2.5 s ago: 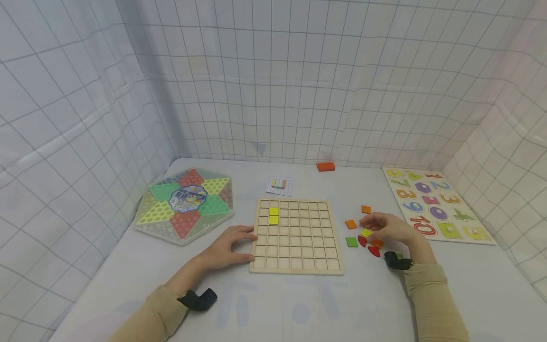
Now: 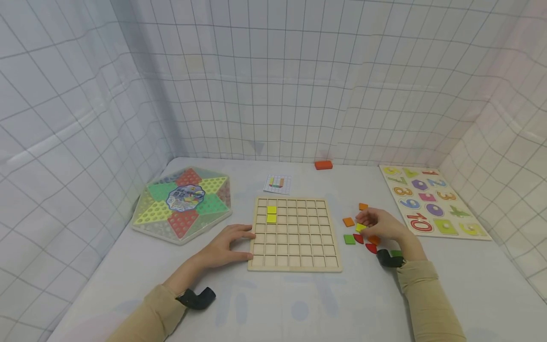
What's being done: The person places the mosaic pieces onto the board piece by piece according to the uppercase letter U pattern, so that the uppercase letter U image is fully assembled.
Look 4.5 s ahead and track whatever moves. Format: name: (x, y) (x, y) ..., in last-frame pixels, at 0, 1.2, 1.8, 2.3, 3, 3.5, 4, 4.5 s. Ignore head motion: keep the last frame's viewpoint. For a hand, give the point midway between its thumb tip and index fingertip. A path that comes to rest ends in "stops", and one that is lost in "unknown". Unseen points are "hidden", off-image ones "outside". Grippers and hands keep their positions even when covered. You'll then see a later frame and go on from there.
yellow square mosaic tile: (360, 228) (345, 219) (314, 212) (294, 212) (277, 216) (272, 219) (271, 222) (271, 224)
right hand: (350, 227) (335, 220) (304, 212) (285, 211) (266, 217) (262, 220) (261, 222) (260, 225)

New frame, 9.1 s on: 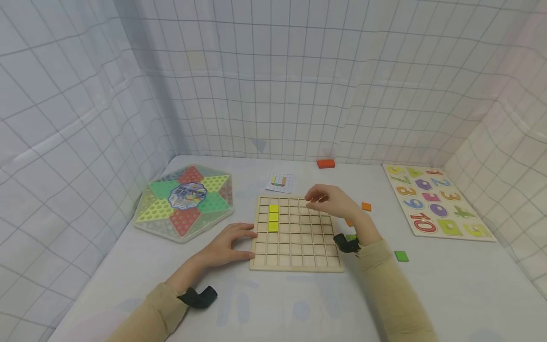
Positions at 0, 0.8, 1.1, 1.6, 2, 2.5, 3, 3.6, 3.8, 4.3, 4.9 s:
right hand: (298, 204) (337, 214) (342, 218) (342, 221) (343, 224) (346, 228) (348, 232) stops

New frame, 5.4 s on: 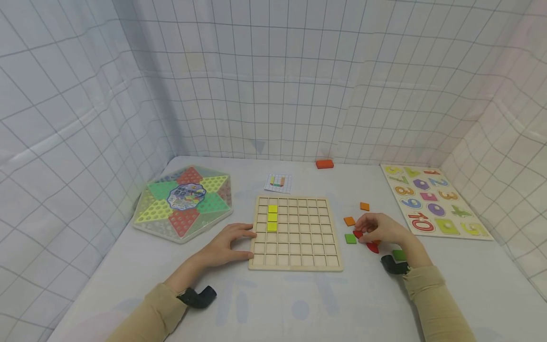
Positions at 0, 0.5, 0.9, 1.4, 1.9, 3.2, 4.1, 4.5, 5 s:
red quarter-circle mosaic tile: (358, 234) (359, 233) (358, 232) (359, 231) (356, 226) (302, 208) (278, 217) (276, 220) (273, 225)
right hand: (348, 234) (348, 234) (349, 234) (349, 231) (346, 227) (291, 210) (268, 218) (266, 220) (264, 225)

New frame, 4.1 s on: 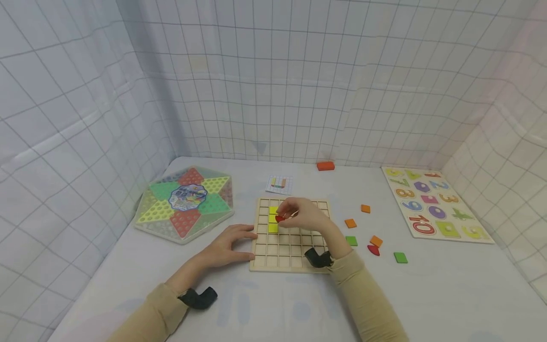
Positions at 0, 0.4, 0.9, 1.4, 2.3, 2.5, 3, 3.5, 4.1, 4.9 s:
red quarter-circle mosaic tile: (279, 219) (277, 222) (274, 226) (273, 231) (272, 235) stops
right hand: (269, 219) (267, 222) (265, 226) (262, 230) (261, 236) unknown

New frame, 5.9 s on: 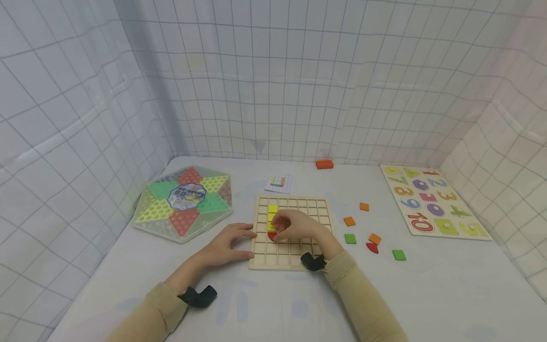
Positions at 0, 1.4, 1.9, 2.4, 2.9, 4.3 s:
right hand: (265, 232) (327, 223) (330, 230) (333, 231) (335, 232) (341, 237)

